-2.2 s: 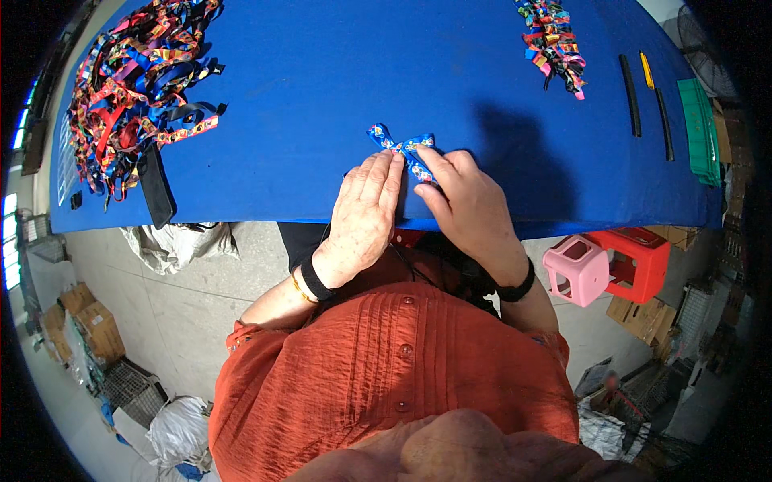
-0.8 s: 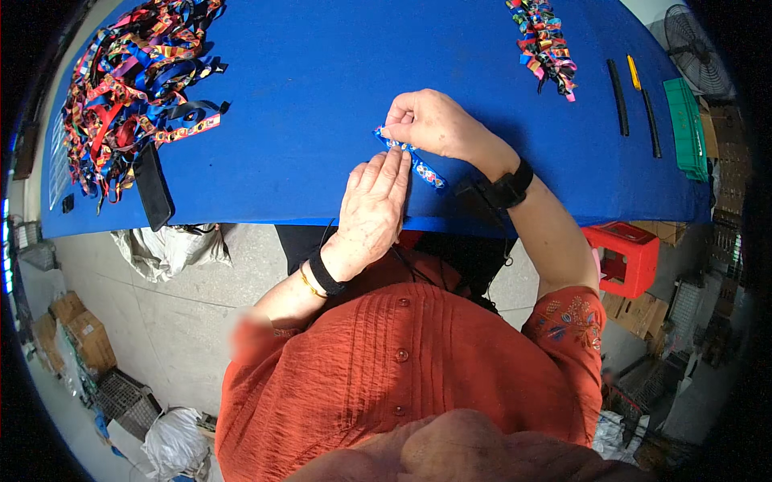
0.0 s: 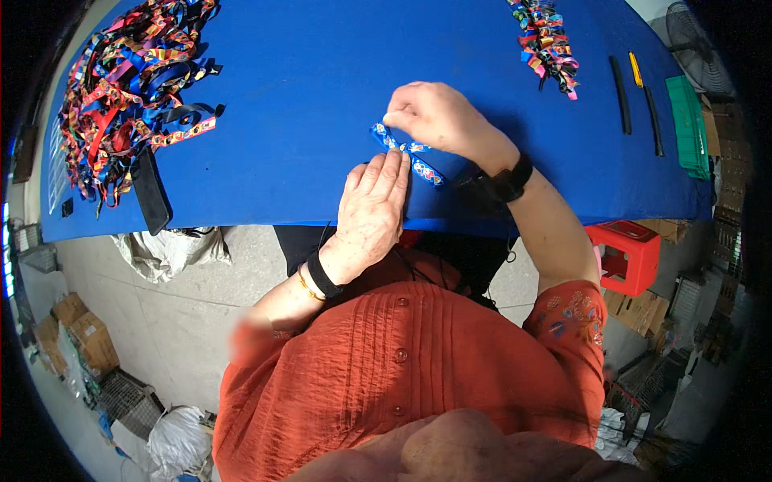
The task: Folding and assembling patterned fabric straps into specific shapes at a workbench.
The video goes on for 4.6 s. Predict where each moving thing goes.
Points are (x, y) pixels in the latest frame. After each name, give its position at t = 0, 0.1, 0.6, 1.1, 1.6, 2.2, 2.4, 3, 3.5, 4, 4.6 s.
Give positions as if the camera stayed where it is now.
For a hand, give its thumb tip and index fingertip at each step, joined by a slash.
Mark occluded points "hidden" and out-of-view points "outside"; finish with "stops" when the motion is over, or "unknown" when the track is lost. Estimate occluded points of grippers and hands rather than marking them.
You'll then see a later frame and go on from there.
left hand: (393, 199)/(407, 155) (393, 199)/(406, 154) (391, 199)/(404, 155) (390, 197)/(405, 155) (395, 200)/(402, 155) (396, 196)/(400, 154) (395, 194)/(400, 153) (395, 193)/(401, 153) (395, 196)/(401, 157) (350, 215)/(366, 183) (381, 194)/(393, 154)
right hand: (386, 123)/(397, 120) (415, 114)/(420, 108) (436, 149)/(431, 130) (431, 144)/(434, 138) (429, 133)/(427, 122) (435, 172)/(448, 165) (430, 183)/(443, 185) (435, 189)/(445, 172) (420, 182)/(407, 153) stops

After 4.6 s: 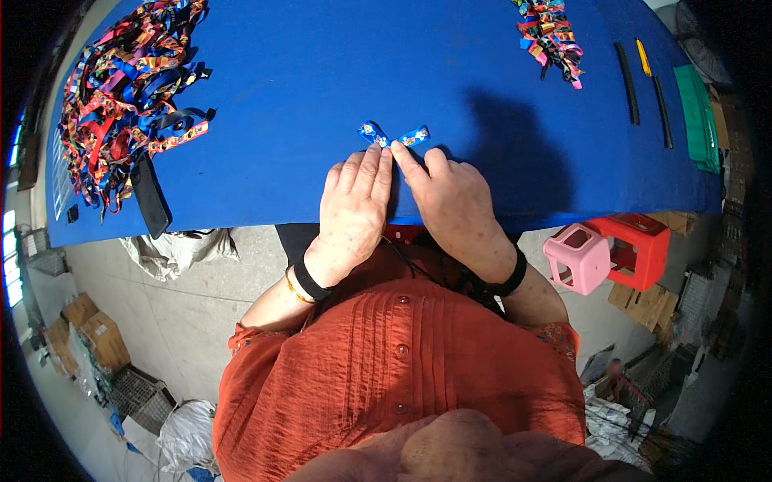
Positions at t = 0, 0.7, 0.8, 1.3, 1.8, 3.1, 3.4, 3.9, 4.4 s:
blue patterned ribbon bow: (390, 143) (386, 146) (386, 145) (385, 146) (383, 149) (366, 156) (362, 158) (374, 157) (395, 146)
left hand: (376, 190)/(386, 149) (379, 190)/(380, 147) (377, 190)/(380, 147) (371, 189)/(374, 147) (370, 189)/(377, 150) (351, 197)/(360, 160) (350, 197)/(357, 162) (362, 196)/(372, 159) (370, 189)/(380, 153)
right hand: (418, 182)/(399, 146) (444, 206)/(429, 178) (446, 208)/(431, 181) (448, 210)/(432, 183) (492, 195)/(495, 171) (511, 181)/(527, 143) (508, 183)/(523, 145) (516, 179)/(527, 145) (534, 166)/(536, 137)

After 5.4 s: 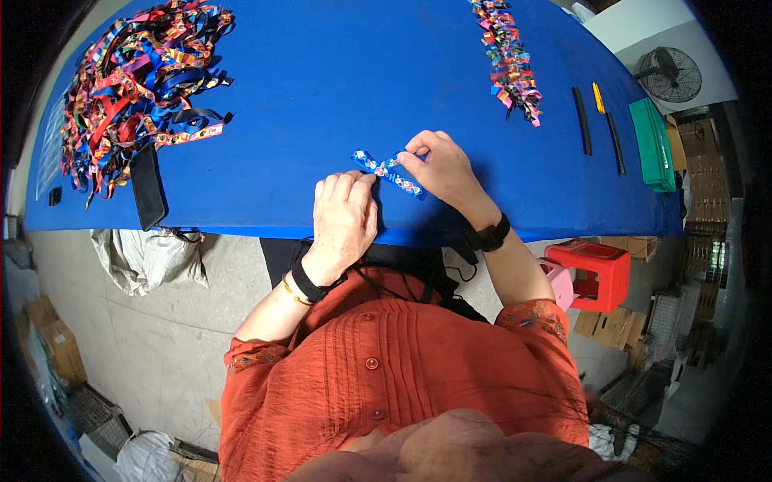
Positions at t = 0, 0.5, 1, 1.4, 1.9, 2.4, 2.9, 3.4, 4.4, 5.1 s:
left hand: (367, 200)/(373, 175) (387, 185)/(370, 151) (369, 182)/(382, 171) (371, 184)/(385, 171) (371, 181)/(373, 167) (393, 215)/(378, 166) (378, 181)/(370, 163) (377, 173)/(369, 181) (368, 210)/(374, 176) (359, 198)/(366, 171)
right hand: (405, 154)/(416, 152) (385, 164)/(396, 166) (410, 160)/(412, 148) (404, 168)/(406, 158) (417, 163)/(422, 146) (391, 187)/(394, 165) (405, 176)/(392, 165) (405, 188)/(413, 160) (398, 190)/(387, 176) (395, 199)/(385, 175)

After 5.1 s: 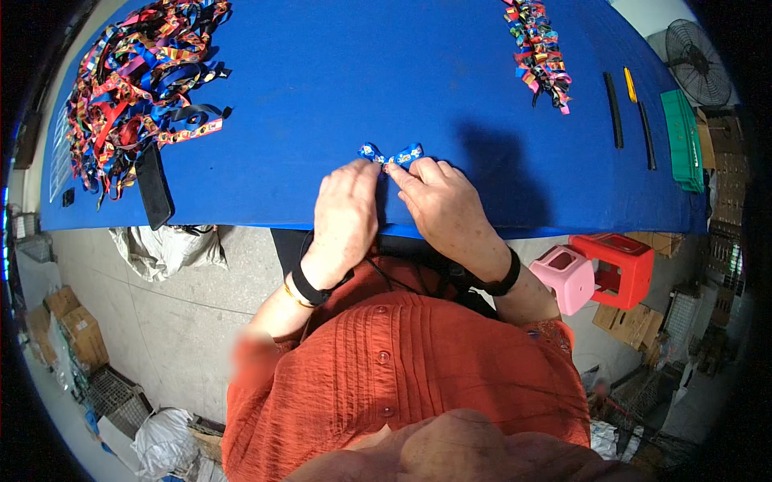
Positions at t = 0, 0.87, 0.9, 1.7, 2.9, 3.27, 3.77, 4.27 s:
left hand: (368, 191)/(374, 162) (363, 145)/(362, 143) (363, 145)/(362, 143) (355, 184)/(373, 154) (386, 202)/(390, 164) (391, 202)/(393, 164) stops
right hand: (406, 193)/(396, 167) (410, 192)/(396, 167) (410, 191)/(396, 167) (433, 185)/(423, 166) (437, 176)/(430, 168) (379, 146)/(384, 138) (376, 141)/(385, 139) (377, 133)/(386, 132)

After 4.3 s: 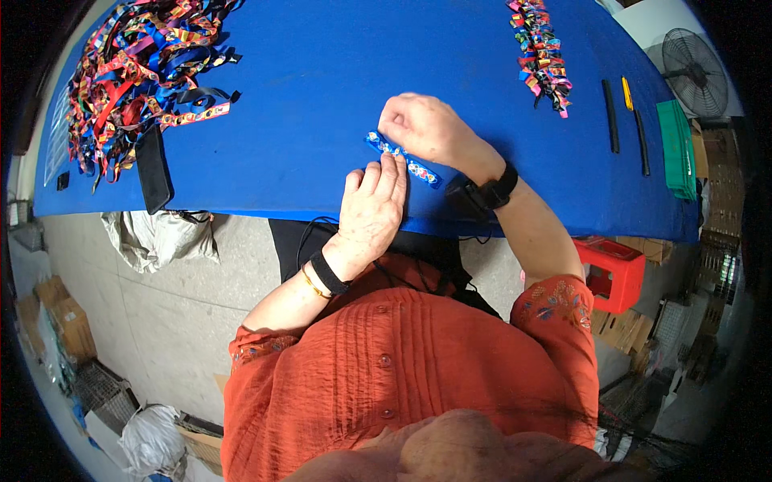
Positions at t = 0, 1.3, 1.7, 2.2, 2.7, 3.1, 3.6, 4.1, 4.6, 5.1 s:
blue patterned ribbon bow: (398, 153) (387, 148) (385, 155) (386, 156) (392, 157) (398, 156) (413, 162) (421, 164) stops
left hand: (391, 197)/(400, 155) (376, 186)/(386, 147) (372, 187)/(387, 156) (375, 188)/(389, 158) (382, 190)/(395, 157) (390, 191)/(397, 159) (405, 197)/(409, 162) (410, 201)/(414, 163) stops
right hand: (383, 126)/(392, 126) (410, 135)/(425, 132) (409, 142)/(423, 138) (410, 142)/(424, 139) (414, 144)/(428, 140) (420, 143)/(434, 137) (435, 150)/(449, 148) (441, 152)/(456, 150) stops

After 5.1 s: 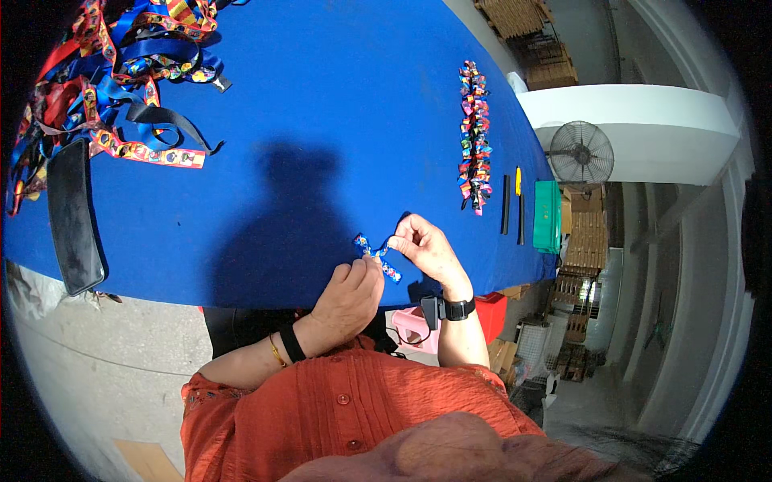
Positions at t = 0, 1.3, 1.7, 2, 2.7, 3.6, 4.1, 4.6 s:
blue patterned ribbon bow: (374, 254) (372, 254) (371, 253) (370, 252) (358, 245) (342, 239) (357, 237) (389, 245)
left hand: (370, 291)/(375, 259) (368, 292)/(375, 261) (366, 290)/(374, 258) (365, 286)/(373, 256) (348, 274)/(360, 248) (320, 267)/(344, 242) (333, 267)/(360, 241) (376, 270)/(391, 247)
right hand: (388, 242)/(401, 242) (388, 241)/(399, 241) (386, 239)/(397, 240) (384, 238)/(396, 237) (377, 232)/(383, 228) (411, 254)/(416, 245) (476, 267)/(477, 266) (492, 265)/(491, 264)

